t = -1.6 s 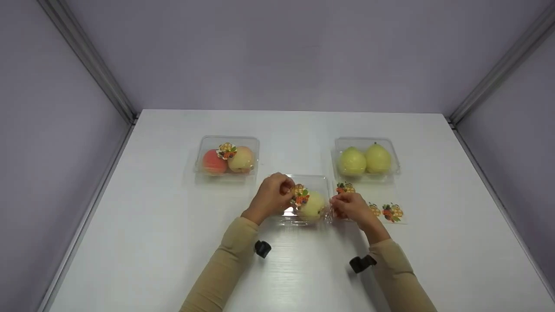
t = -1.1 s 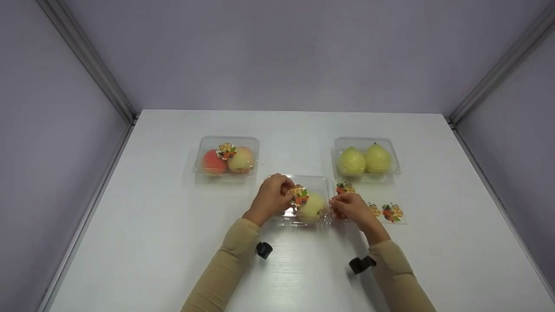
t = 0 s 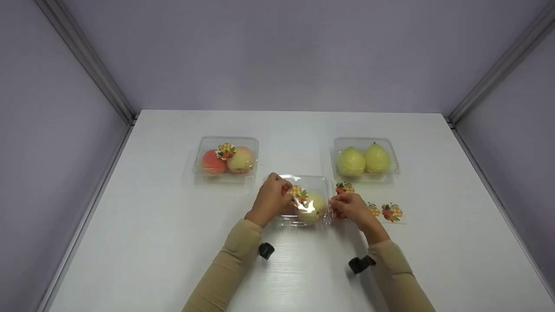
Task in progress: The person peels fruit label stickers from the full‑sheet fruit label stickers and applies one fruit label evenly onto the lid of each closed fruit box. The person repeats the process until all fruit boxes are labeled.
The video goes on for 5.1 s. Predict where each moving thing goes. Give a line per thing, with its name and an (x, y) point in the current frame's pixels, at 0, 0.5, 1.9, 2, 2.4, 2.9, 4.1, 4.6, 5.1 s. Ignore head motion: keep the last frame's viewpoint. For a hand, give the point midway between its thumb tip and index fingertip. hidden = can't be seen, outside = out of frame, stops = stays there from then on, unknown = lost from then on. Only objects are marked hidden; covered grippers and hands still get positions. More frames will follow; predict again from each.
left hand: (292, 191) (290, 186) (298, 197) (302, 199) (308, 203) (301, 194) (294, 202) (286, 196) (273, 189)

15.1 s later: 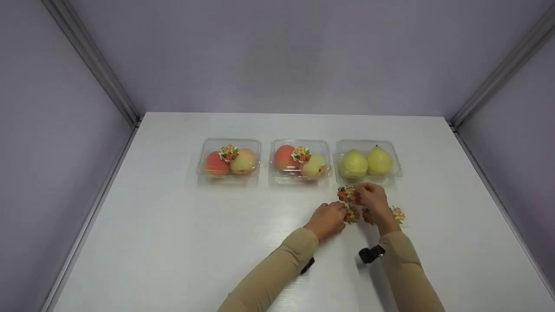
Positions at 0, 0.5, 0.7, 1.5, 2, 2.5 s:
sheet of fruit label stickers: (371, 205) (368, 207) (367, 208) (354, 208) (344, 216) (326, 214)
left hand: (343, 215) (340, 214) (340, 214) (331, 215) (317, 208) (297, 207)

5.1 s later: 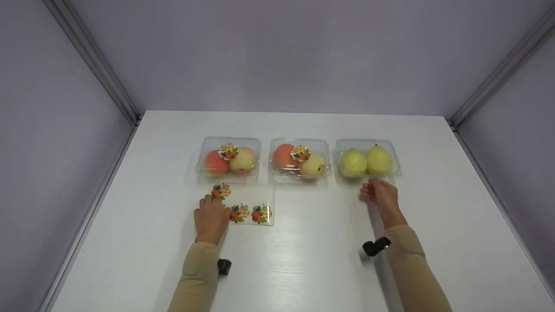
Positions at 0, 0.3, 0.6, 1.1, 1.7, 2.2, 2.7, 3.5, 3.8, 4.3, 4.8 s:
sheet of fruit label stickers: (241, 204) (236, 203) (235, 203) (235, 203) (235, 203) (234, 203) (227, 203) stops
clear plastic box of two green pears: (368, 160) (368, 160) (368, 160) (367, 161) (368, 164) (369, 169) (370, 172) (368, 172) (368, 173) (369, 180) (370, 182)
left hand: (225, 204) (222, 205) (229, 200) (257, 202) (272, 205) (269, 207) (264, 207) (285, 211) (292, 213) (299, 217) (305, 219)
right hand: (368, 178) (371, 175) (372, 174) (371, 174) (372, 179) (373, 186) (385, 189) (399, 184) (399, 186) (402, 193) (400, 192)

